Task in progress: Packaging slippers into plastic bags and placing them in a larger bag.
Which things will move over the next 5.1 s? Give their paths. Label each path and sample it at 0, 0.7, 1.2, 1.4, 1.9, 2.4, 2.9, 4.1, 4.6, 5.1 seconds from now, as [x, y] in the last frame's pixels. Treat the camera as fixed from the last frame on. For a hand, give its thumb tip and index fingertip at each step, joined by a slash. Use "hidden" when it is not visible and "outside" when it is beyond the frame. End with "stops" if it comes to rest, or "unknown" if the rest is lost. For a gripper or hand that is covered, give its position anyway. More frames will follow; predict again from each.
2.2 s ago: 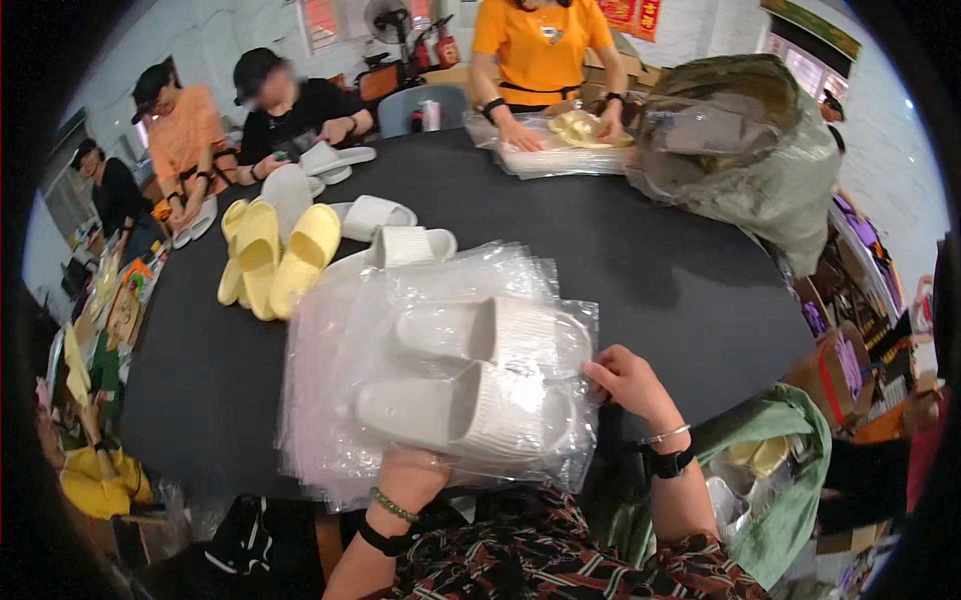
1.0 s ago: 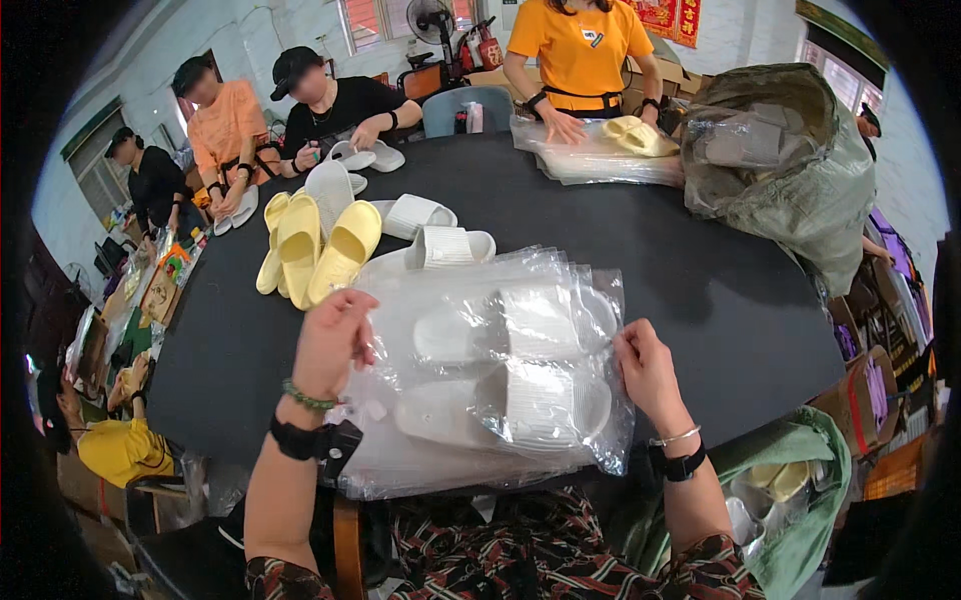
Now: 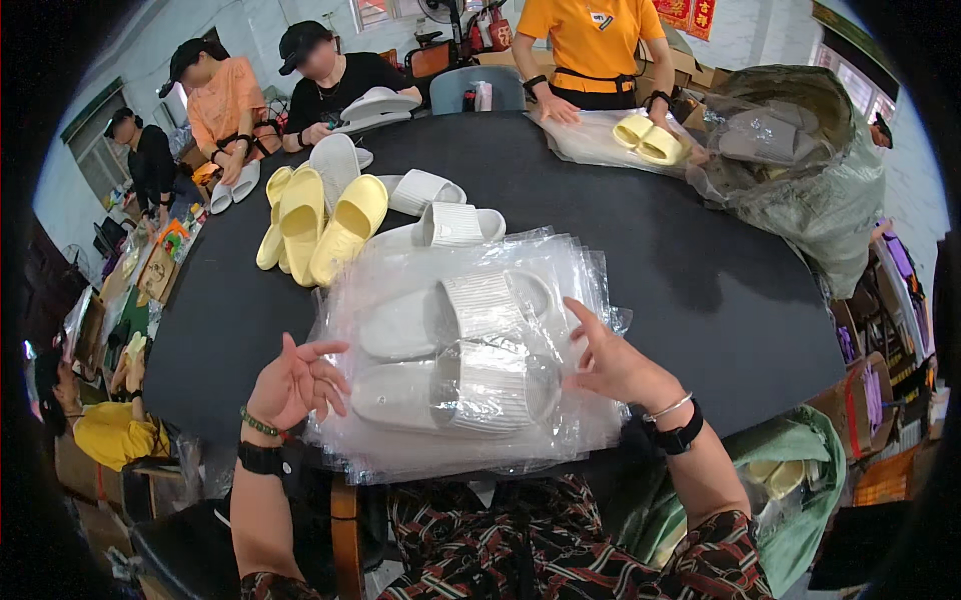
pair of white slippers: [463, 354] [470, 351] [460, 354] [411, 354] [414, 351] [419, 351] [408, 356] [483, 312] [486, 319] [497, 314]
clear plastic bag: [458, 357] [470, 354] [475, 358] [479, 360] [465, 358] [462, 362] [461, 359] [518, 340] [524, 346] [540, 343]
left hand: [312, 351]/[344, 351] [440, 377]/[453, 323] [435, 367]/[436, 358] [380, 367]/[378, 363] [389, 377]/[389, 360] [403, 370]/[399, 355] [396, 374]/[380, 367] [454, 327]/[436, 330] [462, 333]/[451, 329] [459, 327]/[442, 329]
right hand: [568, 390]/[569, 307] [571, 426]/[548, 314] [568, 421]/[550, 317] [567, 423]/[550, 319] [544, 416]/[542, 311] [540, 430]/[538, 332] [537, 429]/[535, 333] [516, 413]/[548, 352] [530, 415]/[552, 352] [531, 421]/[552, 352]

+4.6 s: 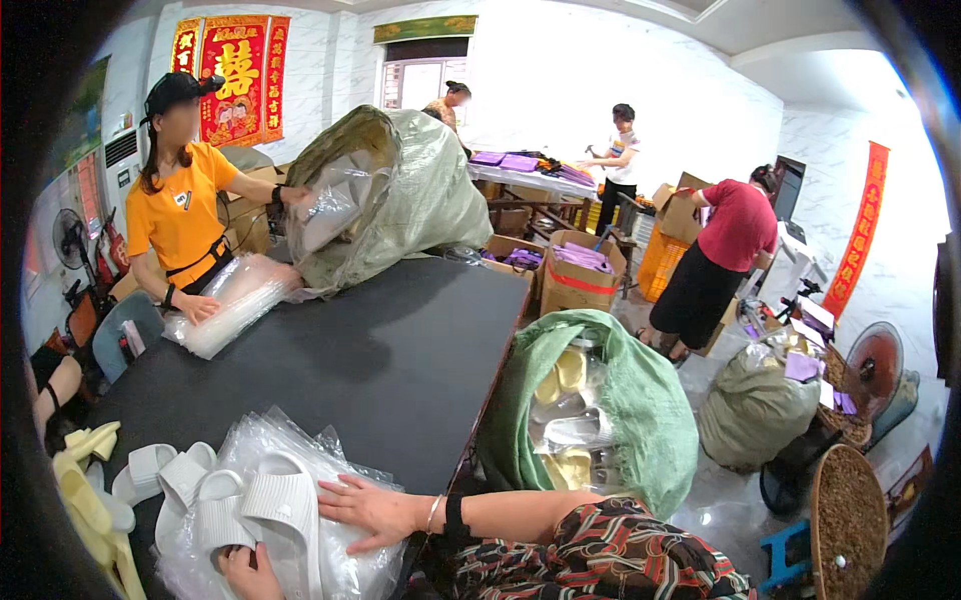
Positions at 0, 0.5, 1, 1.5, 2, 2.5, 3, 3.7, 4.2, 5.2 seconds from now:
clear plastic bag: [297, 517] [303, 506] [297, 505] [291, 504] [293, 504] hidden hidden [290, 507] [289, 523] [288, 554]
left hand: [261, 549]/[255, 554] [258, 548]/[252, 559] [254, 551]/[245, 552] [250, 552]/[242, 556] [256, 554]/[248, 557] [257, 554]/[248, 555] [259, 558]/[249, 558] [256, 558]/[243, 557] [238, 544]/[229, 566] [267, 527]/[260, 537]

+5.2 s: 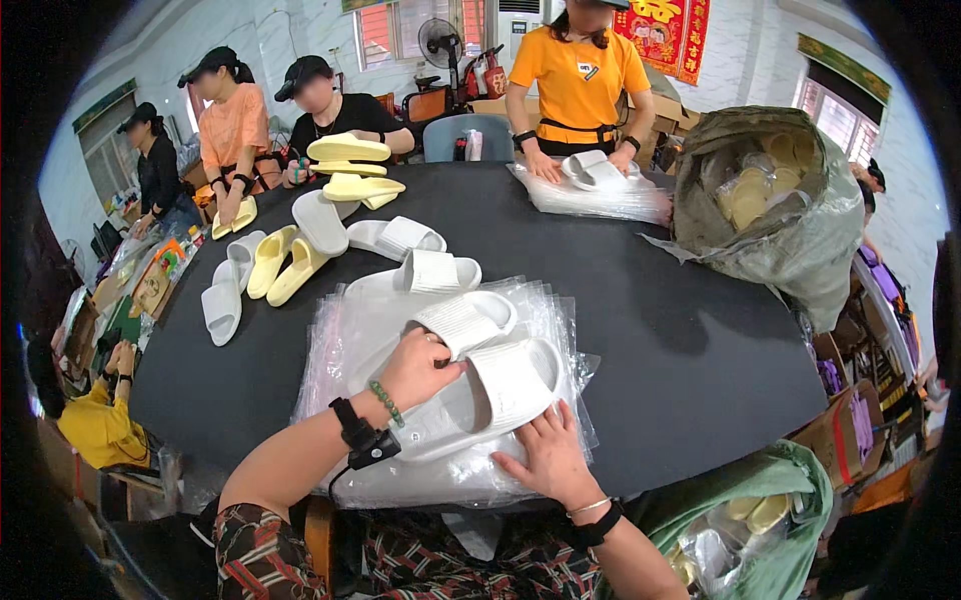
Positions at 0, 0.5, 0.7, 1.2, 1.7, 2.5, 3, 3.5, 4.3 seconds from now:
pair of white slippers: [463, 367] [430, 356] [394, 354] [392, 372] [425, 414] [331, 272] [352, 201] stops
left hand: [461, 368]/[446, 366] [428, 355]/[413, 357] [388, 353]/[370, 358] [391, 388]/[372, 392] [415, 417]/[397, 421] [321, 254]/[309, 256] [392, 420]/[385, 362] [421, 474]/[418, 435] [466, 495]/[456, 427]

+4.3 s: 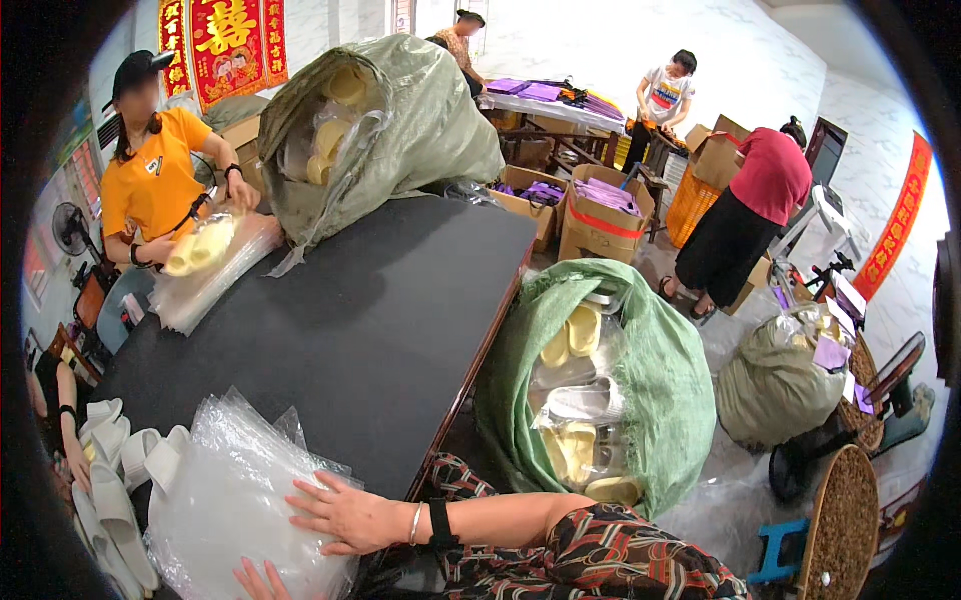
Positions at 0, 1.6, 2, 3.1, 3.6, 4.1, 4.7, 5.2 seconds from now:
pair of yellow slippers in a clear bag: [571, 336] [546, 345] [598, 331] hidden hidden hidden hidden hidden
left hand: [325, 599]/[265, 564] [312, 574]/[276, 554] [326, 573]/[285, 556] [328, 553]/[290, 533] [327, 554]/[287, 535] [330, 552]/[291, 532] [332, 553]/[293, 535] [338, 552]/[296, 531]
right hand: [330, 553]/[296, 517] [570, 350]/[589, 362] [565, 348]/[581, 344] [371, 395]/[374, 390] [342, 432]/[341, 427] [319, 446]/[315, 441] [413, 405]/[410, 394] [255, 515]/[247, 504]

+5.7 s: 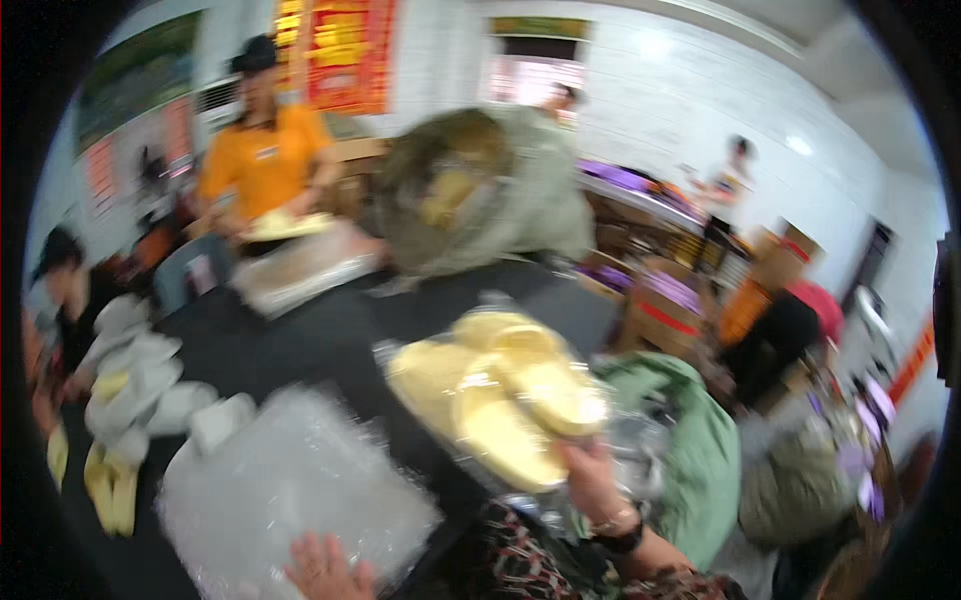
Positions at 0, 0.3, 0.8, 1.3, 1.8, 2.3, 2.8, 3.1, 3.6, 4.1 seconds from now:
pair of yellow slippers in a clear bag: [499, 393] [536, 417] [529, 420] [526, 424] [401, 453] [308, 485] [225, 490] [209, 486] [204, 517] [260, 497]
left hand: [359, 566]/[330, 540] [367, 564]/[339, 534] [361, 562]/[332, 532] [358, 566]/[330, 539] [316, 588]/[334, 541] [297, 575]/[277, 558] [298, 535]/[295, 517] [312, 494]/[319, 479] [203, 515]/[221, 497] [192, 507]/[205, 479]
right hand: [556, 448]/[561, 417] [578, 464]/[592, 425] [574, 468]/[587, 429] [568, 472]/[579, 432] [451, 539]/[457, 478] [456, 583]/[427, 552] [464, 524]/[444, 507] [440, 588]/[414, 584] [460, 525]/[436, 513] [407, 435]/[383, 398]

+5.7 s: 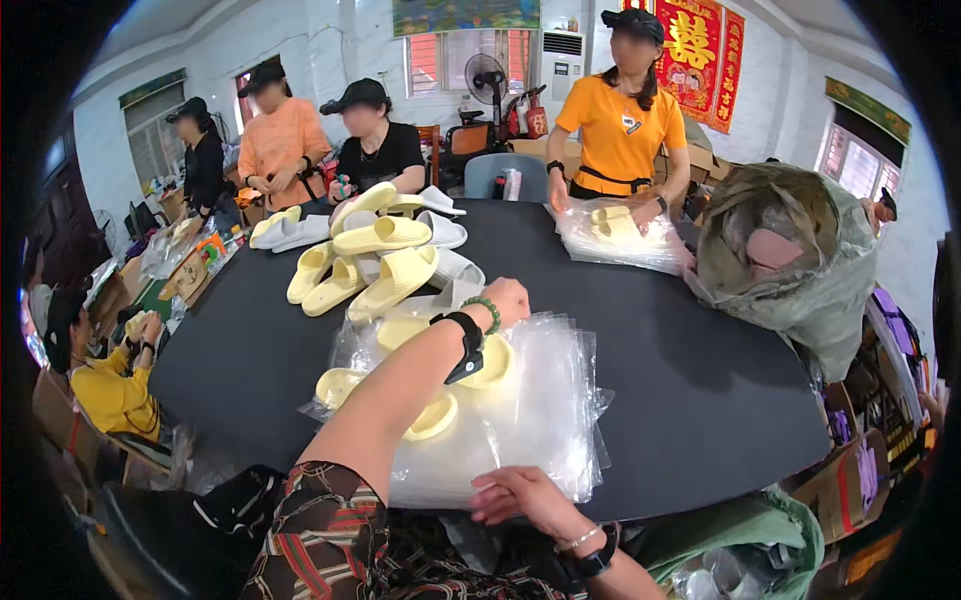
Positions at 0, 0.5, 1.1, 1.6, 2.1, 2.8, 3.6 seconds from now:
pair of yellow slippers in a clear bag: [420, 375] [465, 397] [448, 394] [463, 387] [458, 400] stops
left hand: [522, 314]/[519, 312] [578, 312]/[579, 292] [419, 394]/[389, 363] [411, 414]/[390, 388] [380, 429]/[368, 397] [352, 441]/[349, 421] [413, 343]/[413, 354]
right hand: [500, 472]/[478, 486] [570, 472]/[551, 484] [582, 468]/[582, 473] [607, 450]/[610, 445] [586, 472]/[595, 470] [561, 476]/[567, 372] [558, 478]/[577, 383]

